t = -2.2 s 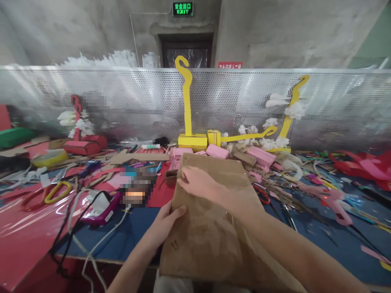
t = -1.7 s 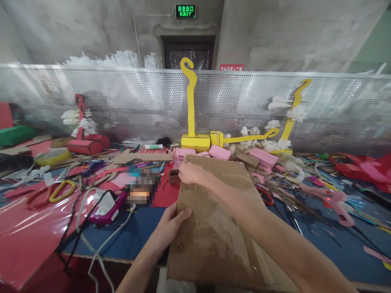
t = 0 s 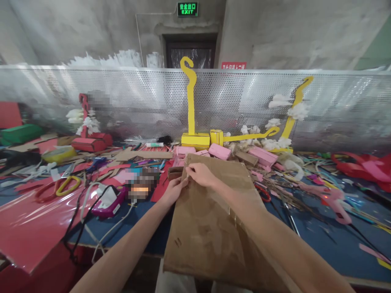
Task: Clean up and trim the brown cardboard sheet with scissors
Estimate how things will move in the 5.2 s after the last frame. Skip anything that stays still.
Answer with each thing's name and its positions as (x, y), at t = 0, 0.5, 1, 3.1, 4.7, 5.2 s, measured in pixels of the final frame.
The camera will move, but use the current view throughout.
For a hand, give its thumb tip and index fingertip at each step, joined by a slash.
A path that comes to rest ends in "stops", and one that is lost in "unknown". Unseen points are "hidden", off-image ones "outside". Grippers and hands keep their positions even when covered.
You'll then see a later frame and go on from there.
brown cardboard sheet: (217, 218) (215, 216) (212, 219) (210, 231) (217, 249) (215, 251)
long strip of packing tape: (187, 173) (209, 171) (206, 166) hidden hidden hidden
left hand: (192, 178)/(191, 182) (190, 180)/(189, 183) (191, 169)/(190, 168) (183, 171)/(176, 175) (226, 206)/(227, 191) (224, 202)/(222, 188)
right hand: (187, 167)/(191, 176) (213, 156)/(218, 168) (210, 159)/(209, 171) unknown

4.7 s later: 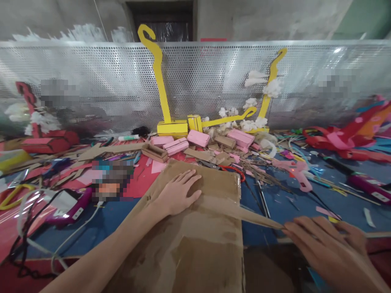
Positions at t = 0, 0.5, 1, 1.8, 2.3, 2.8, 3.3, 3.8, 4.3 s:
brown cardboard sheet: (189, 236) (189, 239) (192, 230) (184, 214) stops
long strip of packing tape: hidden hidden (255, 189) (184, 168) (181, 170) (185, 170) (178, 171) (184, 173) (187, 174)
left hand: (199, 193)/(201, 178) (197, 189)/(198, 175) (198, 192)/(202, 191) (185, 173)/(186, 166) (183, 173)/(183, 168) (185, 172)/(193, 173) (179, 168)/(182, 174) (187, 175)/(189, 183) (187, 175)/(190, 185)

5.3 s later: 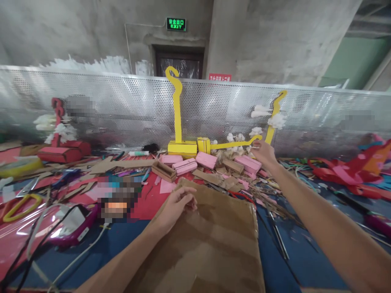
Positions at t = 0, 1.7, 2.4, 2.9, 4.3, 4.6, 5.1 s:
brown cardboard sheet: (205, 246) (185, 245) (182, 245) (181, 250) (183, 250) (184, 252) (186, 249)
left hand: (194, 195)/(195, 193) (176, 189)/(174, 192) (176, 188)/(174, 193) (177, 190)/(175, 193) (176, 189)/(175, 191) (176, 189)/(171, 198) (178, 190)/(177, 190)
right hand: (251, 149)/(252, 144) (180, 176)/(180, 177) (182, 177)/(177, 172) (165, 183)/(173, 184) (174, 175)/(184, 186) (175, 181)/(181, 186) (178, 184)/(181, 184)

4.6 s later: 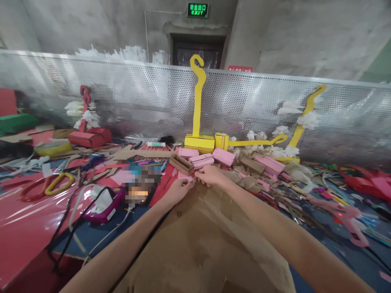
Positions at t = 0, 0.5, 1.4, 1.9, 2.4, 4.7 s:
brown cardboard sheet: (209, 246) (208, 243) (209, 245) (209, 249) (212, 245) (218, 249)
left hand: (195, 182)/(190, 190) (195, 184)/(194, 184) (197, 180)/(196, 179) (198, 180)/(193, 187) (196, 179)/(194, 183) unknown
right hand: (193, 174)/(199, 180) (196, 178)/(198, 178) (202, 178)/(206, 184) (194, 187)/(200, 187) (202, 187)/(205, 190) (196, 192)/(194, 180)

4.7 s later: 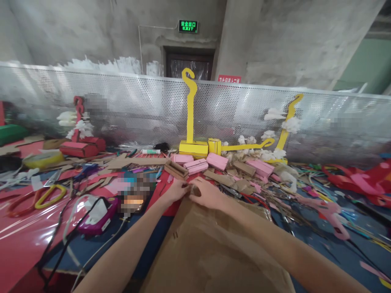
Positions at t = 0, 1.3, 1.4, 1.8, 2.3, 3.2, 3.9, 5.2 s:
short piece of clear tape: hidden (193, 192) (193, 193) hidden hidden hidden hidden (198, 202)
right hand: (191, 197)/(189, 185) (194, 187)/(198, 189) (192, 189)/(198, 188) (190, 197)/(193, 192) (196, 196)/(198, 200) (188, 193)/(196, 192) (200, 197)/(201, 204) (204, 200)/(191, 195)

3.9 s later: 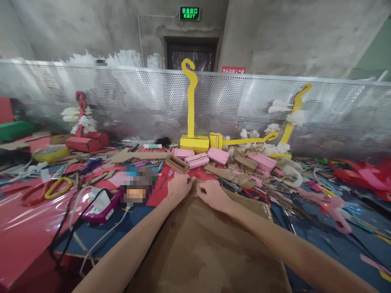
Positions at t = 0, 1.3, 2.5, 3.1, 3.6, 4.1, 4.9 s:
short piece of clear tape: hidden (198, 195) (205, 194) (202, 193) (198, 193) (203, 198) (206, 201)
right hand: (200, 190)/(201, 198) (204, 194)/(191, 189) (203, 183)/(203, 184) (212, 189)/(209, 189) (205, 195)/(196, 196) (214, 200)/(202, 199) (221, 207)/(207, 202)

